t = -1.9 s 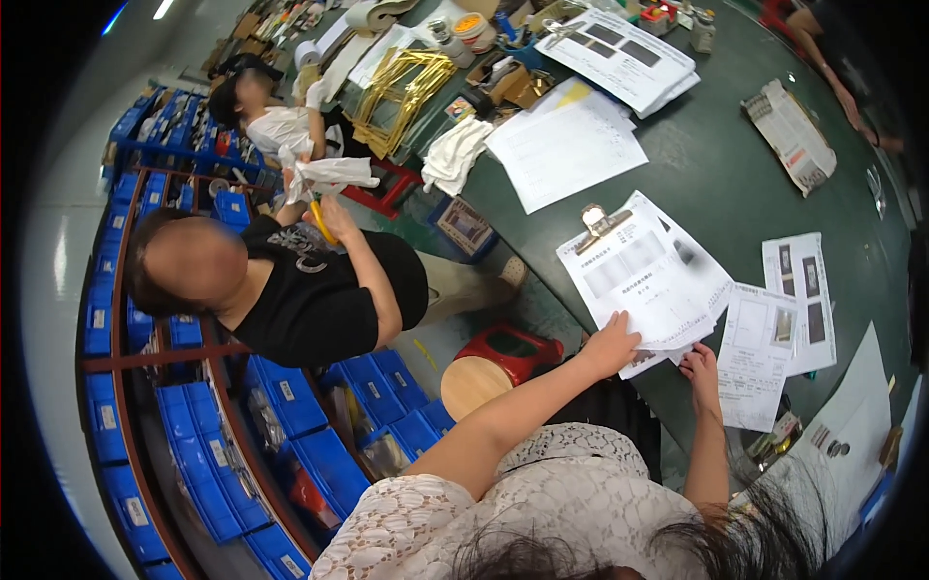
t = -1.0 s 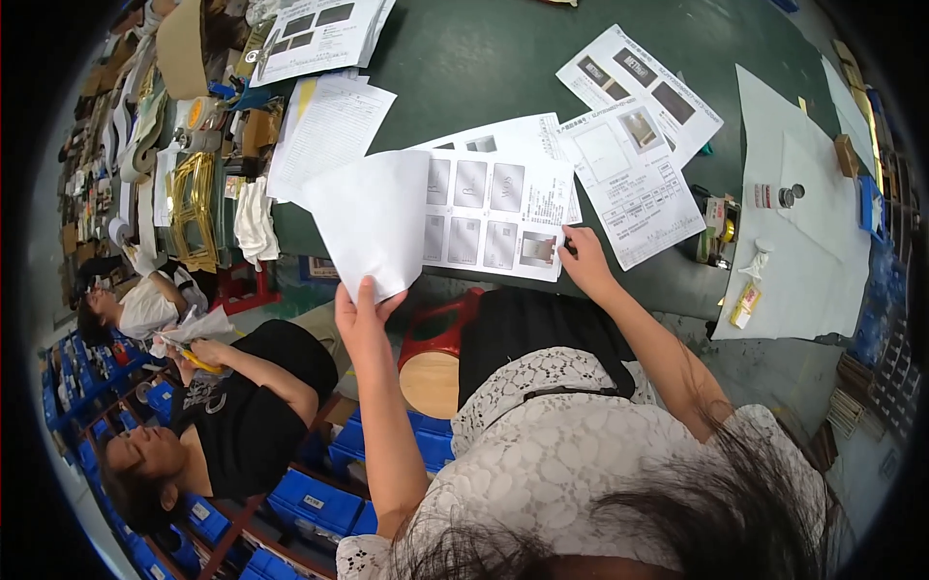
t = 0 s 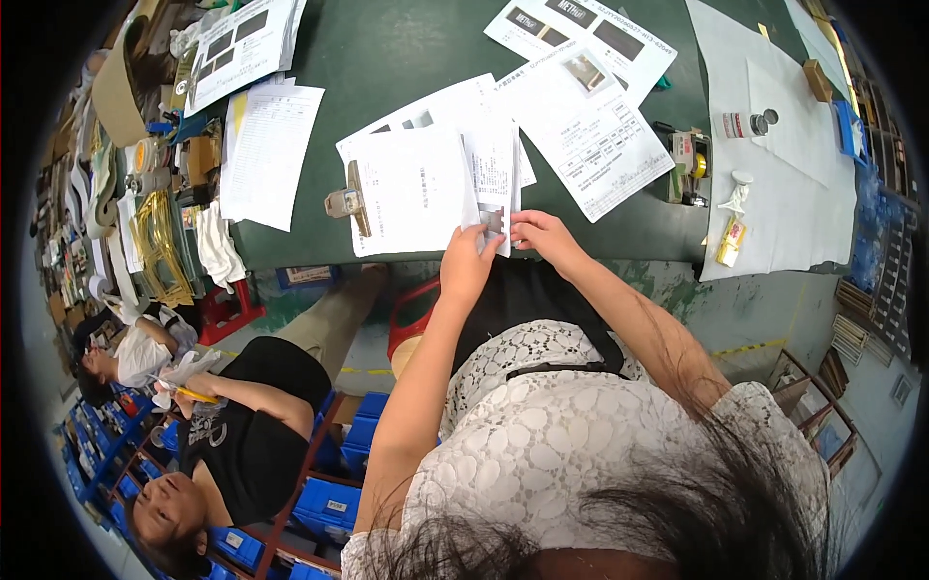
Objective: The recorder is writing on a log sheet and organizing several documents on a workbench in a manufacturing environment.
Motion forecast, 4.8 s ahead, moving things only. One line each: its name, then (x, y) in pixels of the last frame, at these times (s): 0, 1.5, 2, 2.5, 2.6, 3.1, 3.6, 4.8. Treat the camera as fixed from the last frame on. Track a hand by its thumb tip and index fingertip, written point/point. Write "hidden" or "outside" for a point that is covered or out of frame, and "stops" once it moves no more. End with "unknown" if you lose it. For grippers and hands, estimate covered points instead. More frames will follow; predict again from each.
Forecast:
document stack with metal bulldog clip: (433, 191) (425, 193) (420, 187) (420, 189) (421, 190) (413, 187) (420, 193) (424, 193)
left hand: (500, 238)/(483, 228) (377, 249)/(378, 233) (466, 234)/(455, 223) (460, 231)/(452, 224) (459, 230)/(453, 223) (456, 229)/(451, 222) (449, 227)/(445, 227) (298, 269)/(292, 262)
right hand: (518, 225)/(510, 220) (497, 219)/(498, 216) (478, 227)/(484, 222) (478, 228)/(485, 222) (477, 228)/(485, 222) (479, 226)/(483, 218) (488, 220)/(495, 217) (523, 202)/(522, 202)

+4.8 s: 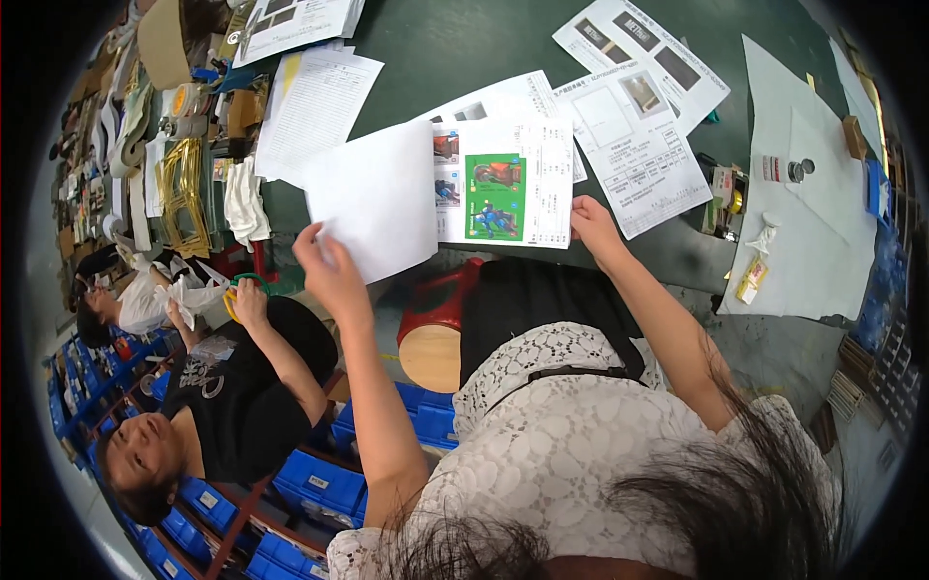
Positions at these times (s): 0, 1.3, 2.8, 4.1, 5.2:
document stack with metal bulldog clip: (472, 184) (468, 192) (499, 191) (495, 190) (484, 193)
left hand: (333, 238)/(327, 230) (408, 238)/(411, 223) (493, 222)/(485, 212) (491, 226)/(500, 206) (461, 216)/(457, 213)
right hand: (563, 209)/(562, 209) (541, 229)/(543, 223) (519, 237)/(521, 214) (560, 219)/(556, 209) (546, 215)/(537, 213)

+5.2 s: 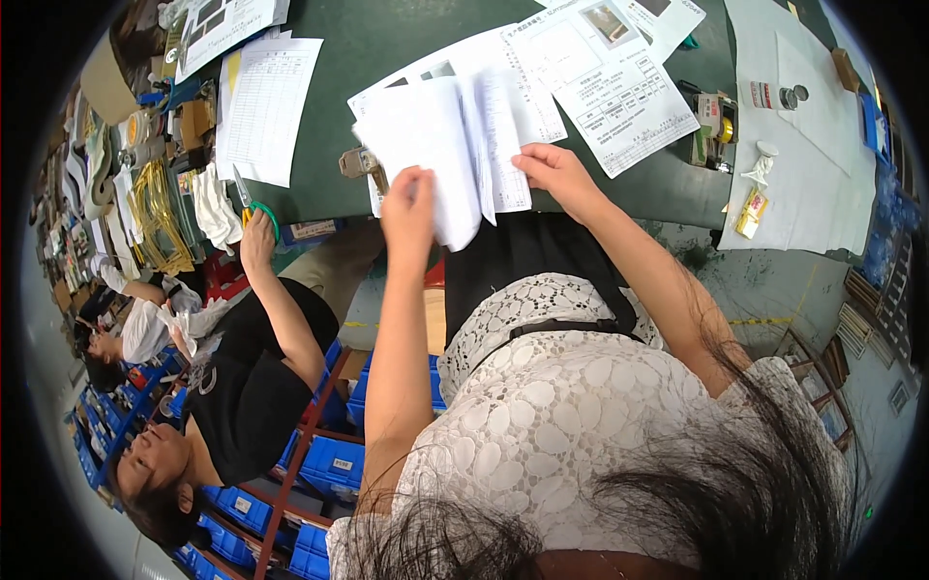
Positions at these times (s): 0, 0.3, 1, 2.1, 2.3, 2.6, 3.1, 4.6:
document stack with metal bulldog clip: (447, 148) (444, 148) (435, 144) (426, 145) (426, 146) (436, 155) (424, 159) (430, 147)
left hand: (425, 176)/(423, 173) (295, 207)/(293, 213) (435, 176)/(432, 168) (470, 179)/(456, 164) (471, 179)/(458, 165) (398, 182)/(399, 182) (337, 193)/(327, 172) (450, 174)/(442, 168)
right hand: (517, 161)/(509, 160) (549, 155)/(541, 159) (488, 175)/(485, 177) (475, 194)/(475, 184) (475, 200)/(477, 181) (503, 180)/(501, 178) (523, 164)/(519, 168) (476, 188)/(483, 188)

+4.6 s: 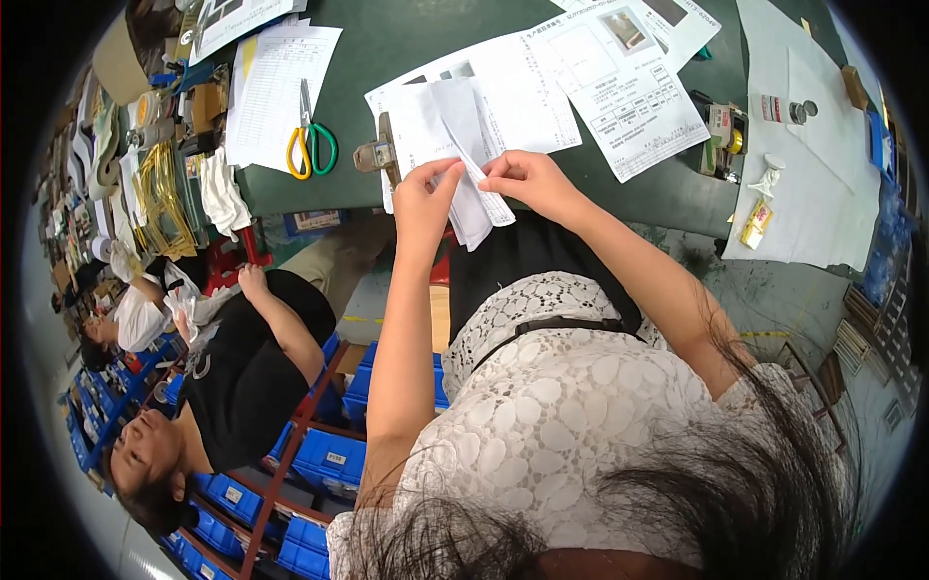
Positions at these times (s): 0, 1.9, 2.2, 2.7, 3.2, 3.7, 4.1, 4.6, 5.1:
document stack with metal bulldog clip: (443, 141) (475, 140) (478, 143) (456, 143) (459, 142) (476, 133) (475, 134) (460, 111) (436, 84)
Tech C printed sheet: hidden hidden hidden hidden (455, 79) (628, 70) (615, 57) stops
loose sheets with dark pictures and tables: (501, 90) (501, 90) (501, 90) (501, 90) (501, 90) (501, 90) (501, 90) (432, 40) (384, 27)
left hand: (462, 168)/(453, 162) (387, 158)/(369, 151) (389, 159)/(376, 157) (380, 158)/(376, 153) (381, 159)/(377, 155) (375, 161)/(375, 157) (373, 162)/(373, 157) (376, 164)/(373, 159) (383, 161)/(381, 160)
right hand: (487, 184)/(494, 184) (550, 140)/(553, 137) (554, 140)/(555, 137) (526, 146)/(532, 145) (537, 110)/(550, 107) (682, 121)/(696, 116) (560, 156)/(581, 152) (555, 109)/(563, 99) (516, 39)/(517, 24)

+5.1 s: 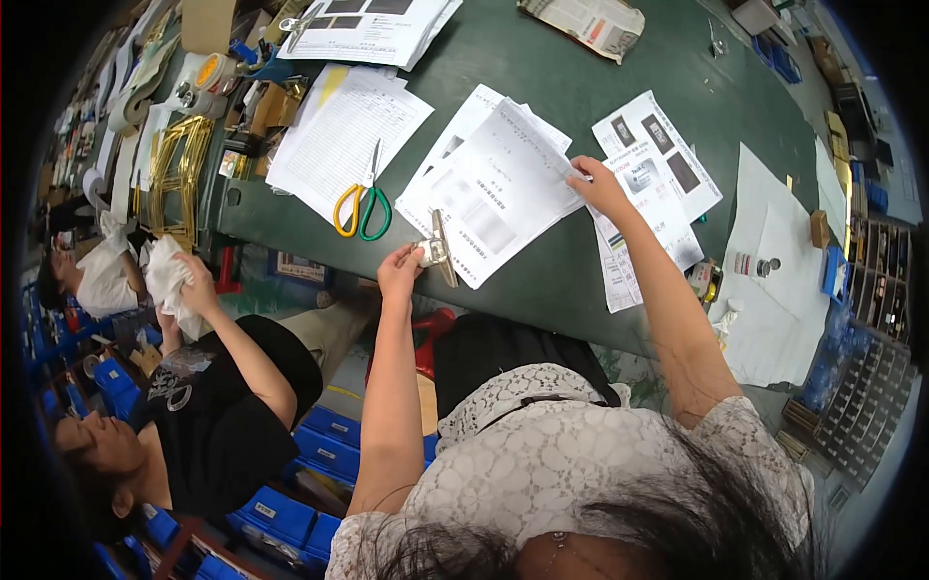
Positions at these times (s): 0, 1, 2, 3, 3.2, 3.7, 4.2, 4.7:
document stack with metal bulldog clip: (491, 196) (478, 181) (476, 180) (476, 212) (470, 217) (482, 158) (378, 22) (378, 10)
loose sheets with dark pictures and tables: (464, 123) (419, 152) hidden hidden hidden hidden hidden hidden
left hand: (420, 247)/(414, 244) (424, 255)/(419, 252) (423, 252)/(418, 251) (421, 269)/(419, 230) (434, 299)/(445, 279) (359, 150)/(334, 134) outside (481, 172)/(480, 160)
right hand: (568, 180)/(571, 165) (532, 134)/(534, 123) (530, 131)/(540, 128) (550, 199)/(543, 188) (569, 187)/(552, 173) (569, 189)/(561, 178) (486, 87)/(478, 83) (599, 281)/(601, 274)

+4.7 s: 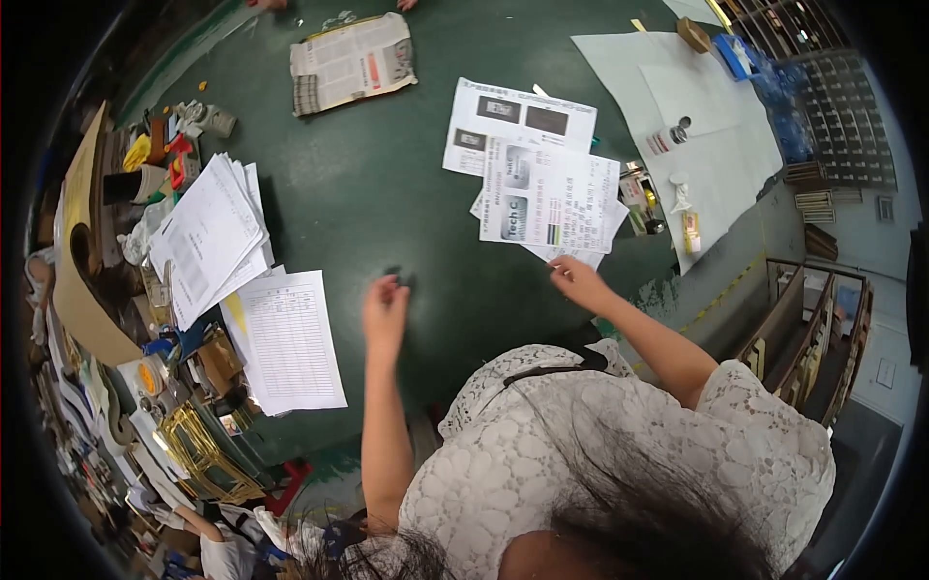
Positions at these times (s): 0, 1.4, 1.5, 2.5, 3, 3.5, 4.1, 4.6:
document stack with metal bulldog clip: (208, 239) (208, 239) (208, 239) (208, 239) (208, 239) (202, 248) (211, 241) (234, 187)
Tech C printed sheet: (549, 196) (541, 242) (545, 251) (492, 295) (480, 300) stops
printed form with one photo: (581, 244) (581, 244) (581, 244) (538, 188) (528, 156) (423, 196) (354, 230) (504, 88)
left hand: (399, 288)/(389, 278) (497, 287)/(493, 289) (498, 295)/(495, 298) (473, 343)/(470, 340) (418, 368)/(411, 365) (180, 327)/(179, 326) (165, 295)/(158, 298) (198, 317)/(163, 293)
right hand: (555, 274)/(553, 265) (557, 285)/(559, 290) (556, 301)/(555, 306) (591, 221)/(597, 210) (624, 167)/(618, 156) (527, 170)/(527, 161) (417, 165)/(423, 158) (634, 143)/(637, 133)

